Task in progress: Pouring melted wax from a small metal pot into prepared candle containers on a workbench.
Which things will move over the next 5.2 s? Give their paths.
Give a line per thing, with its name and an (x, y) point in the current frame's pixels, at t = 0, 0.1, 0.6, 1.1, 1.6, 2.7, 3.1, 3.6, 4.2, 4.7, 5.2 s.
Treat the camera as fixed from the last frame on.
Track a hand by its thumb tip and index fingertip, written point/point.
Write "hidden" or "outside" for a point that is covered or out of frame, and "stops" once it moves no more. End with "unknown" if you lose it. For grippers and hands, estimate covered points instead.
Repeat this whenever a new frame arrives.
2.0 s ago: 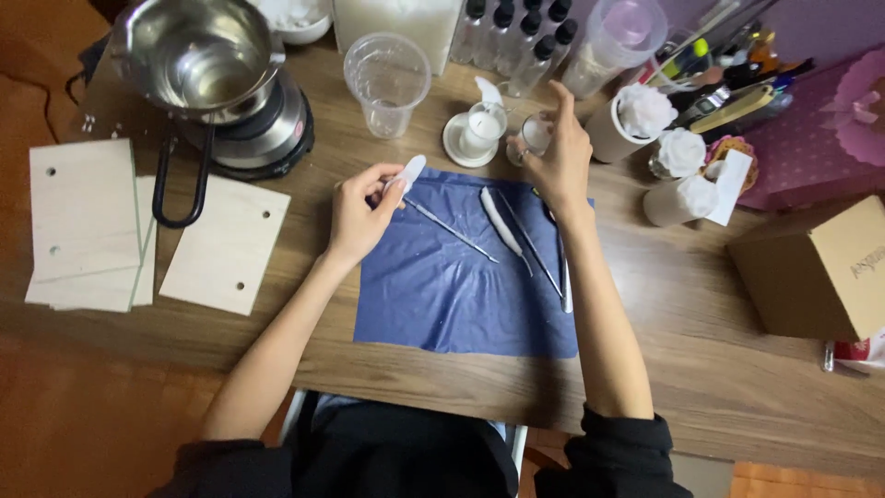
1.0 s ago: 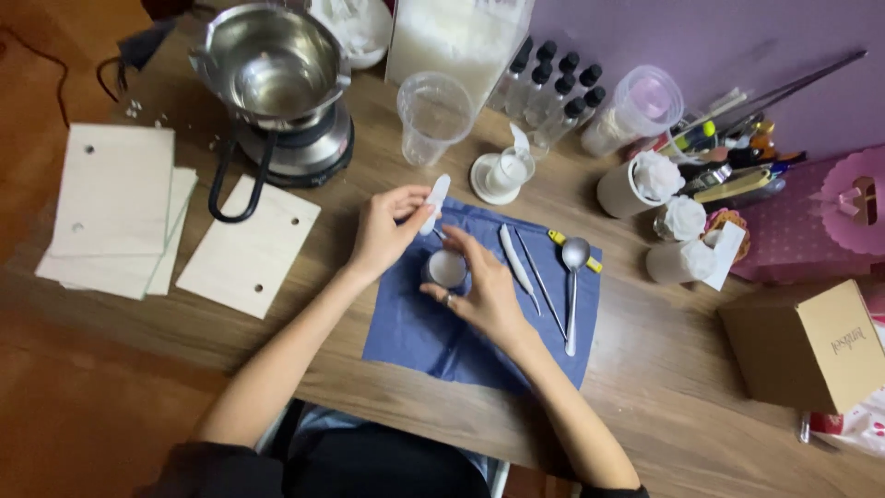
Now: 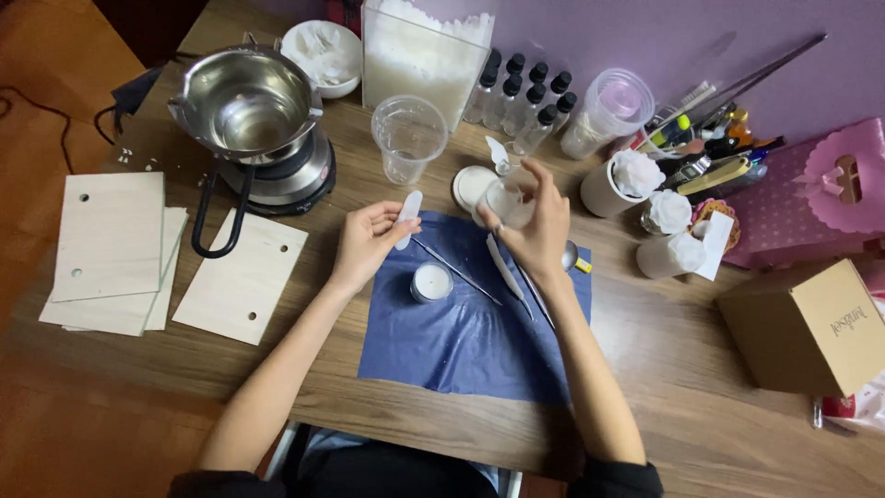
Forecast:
small metal pot with black handle: (246, 105) (246, 105) (246, 105) (246, 105) (246, 105) (246, 105) (246, 105) (246, 105) (246, 105) (256, 111) (361, 150)
small glass candle with white wax: (501, 205) (499, 233) (480, 310) stops
flat white wax petal piece: (408, 217) (410, 221) (420, 221) (430, 232) (426, 236) (485, 180) stops
left hand: (420, 224)/(415, 211) (415, 219)/(417, 213) (429, 238)/(428, 207) (424, 231)/(431, 221) (424, 241)/(432, 214) (416, 232)/(420, 237) (404, 228)/(409, 235) (229, 64)/(229, 66) (151, 154)/(230, 193) (234, 193)/(260, 201) (343, 263)/(361, 257)
right hand: (479, 210)/(523, 162) (482, 245)/(517, 192) (467, 326)/(481, 281) (475, 241)/(483, 213) (434, 234)/(437, 215) (499, 186)/(501, 190) (507, 192)/(514, 191) (515, 205)/(517, 197) (559, 266)/(555, 260) (548, 296)/(544, 293) (438, 373)/(431, 371)

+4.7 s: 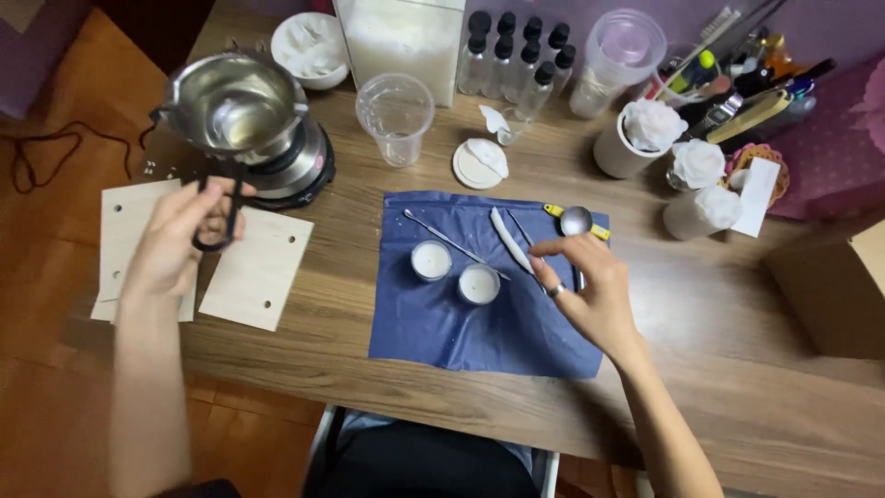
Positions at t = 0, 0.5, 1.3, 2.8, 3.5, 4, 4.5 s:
small metal pot with black handle: (235, 107) (329, 131) (426, 203) (507, 171) (504, 180) (481, 201) (474, 205)
left hand: (222, 187)/(250, 193) (322, 243)/(344, 238) (346, 270)/(365, 292) (466, 301)/(444, 292) (428, 281)/(418, 245) (399, 240)/(392, 249) (365, 216)/(382, 164)
right hand: (535, 262)/(532, 260) (412, 344)/(407, 343) (511, 313)/(499, 325) (527, 247)/(502, 248) (536, 257)/(527, 251) (518, 281)/(514, 267) (519, 282)/(515, 266)

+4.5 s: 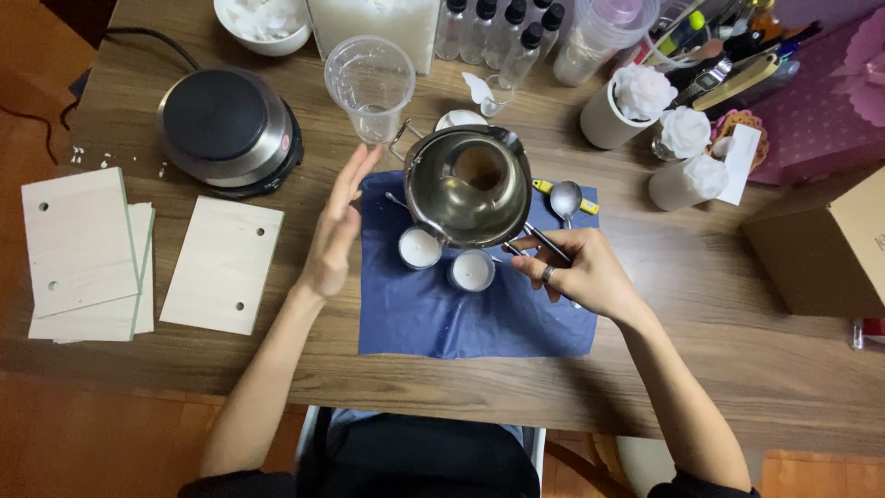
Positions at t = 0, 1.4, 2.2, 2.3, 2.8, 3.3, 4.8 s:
small metal pot with black handle: (467, 187) (456, 189) (450, 192) stops
left hand: (353, 208)/(364, 144) (316, 188)/(370, 136) (337, 182)/(367, 144) stops

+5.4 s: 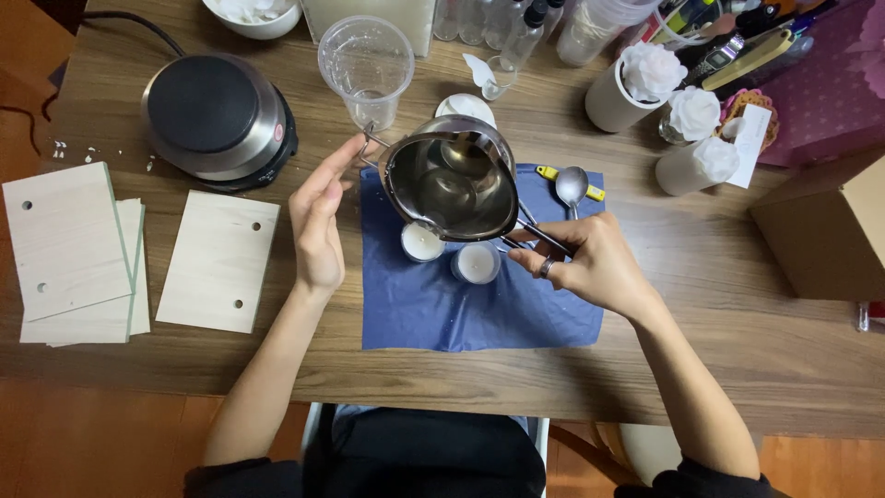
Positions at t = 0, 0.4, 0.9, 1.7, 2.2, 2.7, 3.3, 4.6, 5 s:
small metal pot with black handle: (451, 180) (463, 177) (545, 167) (540, 206) (531, 209) (529, 209) (523, 211) stops
left hand: (337, 183)/(358, 133) (348, 188)/(363, 129) (351, 188)/(374, 133) (440, 246)/(455, 176) (438, 251)/(448, 175) (434, 250)/(444, 176) (422, 247)/(438, 177) stops
right hand: (519, 259)/(513, 239) (525, 257)/(514, 238) (585, 256)/(579, 239) (588, 288)/(581, 263) (582, 291)/(576, 267) (579, 293)/(574, 270) (577, 293)/(574, 278) stops

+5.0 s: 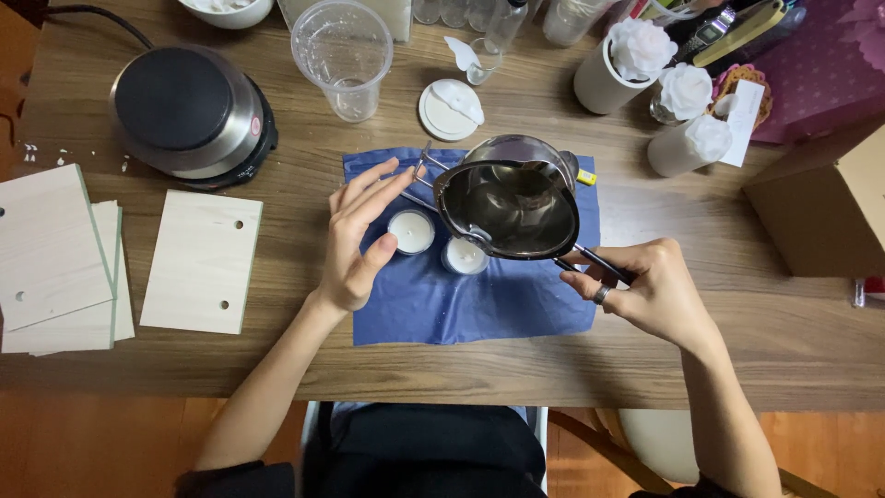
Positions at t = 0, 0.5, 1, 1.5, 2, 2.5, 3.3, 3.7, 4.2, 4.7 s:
small metal pot with black handle: (507, 201) (506, 201) (506, 200) (505, 200) (506, 200) (516, 197) (539, 185) (518, 200) (508, 205) (504, 205)
left hand: (398, 242)/(415, 169) (398, 241)/(415, 168) (394, 240)/(411, 169) (395, 240)/(412, 170) (394, 240)/(411, 170) (399, 235)/(416, 165) (397, 217)/(419, 167) (409, 235)/(424, 172) (408, 242)/(426, 174) (406, 242)/(426, 174)
right hand: (573, 281)/(570, 263) (574, 281)/(569, 261) (574, 281)/(568, 263) (573, 281)/(569, 263) (573, 279)/(569, 261) (566, 280)/(563, 259) (579, 271)/(574, 246) (570, 282)/(565, 263) stops

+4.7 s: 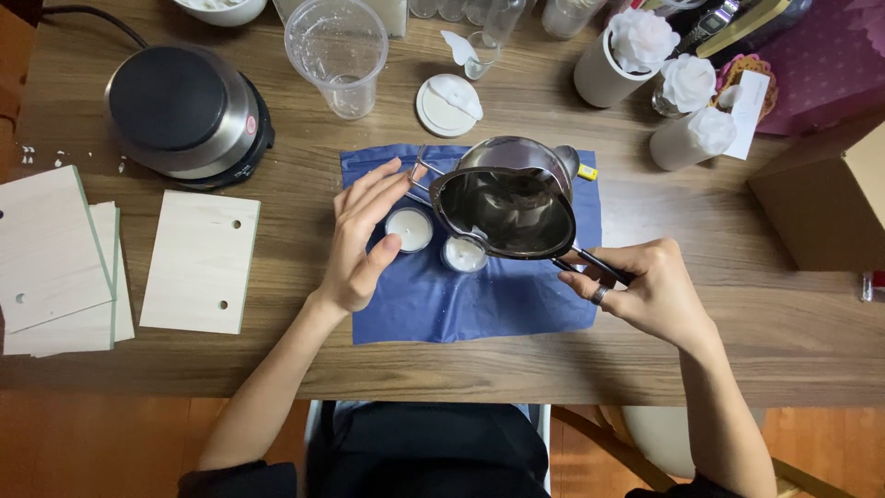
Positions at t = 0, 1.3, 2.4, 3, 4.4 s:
small metal pot with black handle: (503, 202) (502, 201) (502, 202) (502, 204) (523, 169)
left hand: (402, 241)/(422, 171) (400, 241)/(422, 172) (399, 239)/(423, 173) (398, 237)/(422, 177) (353, 196)/(386, 151)
right hand: (571, 282)/(567, 263) (574, 281)/(572, 264) (570, 281)/(567, 264) (571, 281)/(567, 265) (569, 260)/(563, 236)

